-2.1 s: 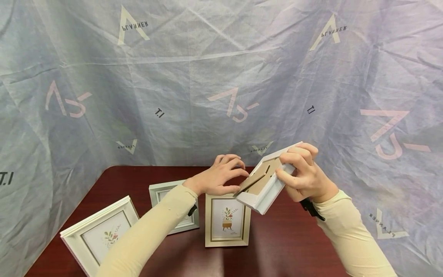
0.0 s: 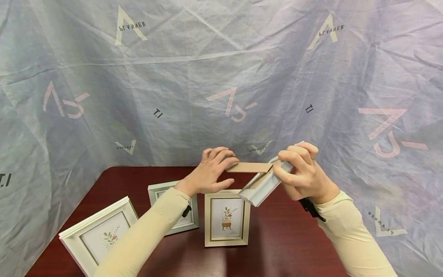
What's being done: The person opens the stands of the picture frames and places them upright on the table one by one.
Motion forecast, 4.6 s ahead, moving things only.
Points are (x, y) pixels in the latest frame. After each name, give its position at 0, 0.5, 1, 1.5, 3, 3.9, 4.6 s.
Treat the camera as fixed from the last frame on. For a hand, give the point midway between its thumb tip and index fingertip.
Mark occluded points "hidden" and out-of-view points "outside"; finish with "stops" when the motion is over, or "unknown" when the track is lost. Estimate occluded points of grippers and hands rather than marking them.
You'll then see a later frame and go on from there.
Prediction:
silver picture frame: (267, 181) (273, 171) (281, 164) (287, 167) (288, 192) (285, 217) (283, 228)
left hand: (237, 171) (225, 167) (219, 171) (225, 176) (263, 206) (262, 227) (261, 236)
right hand: (281, 171) (284, 159) (291, 144) (294, 144) (297, 164) (292, 191) (289, 202)

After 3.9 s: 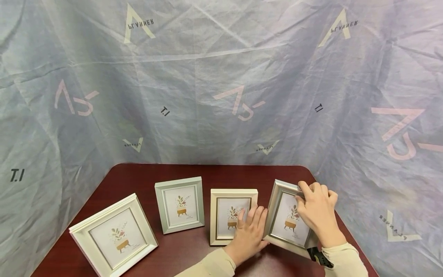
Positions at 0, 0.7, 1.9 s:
silver picture frame: (292, 218) (290, 229) (287, 232)
left hand: (268, 228) (267, 236) (267, 237)
right hand: (300, 192) (296, 203) (295, 208)

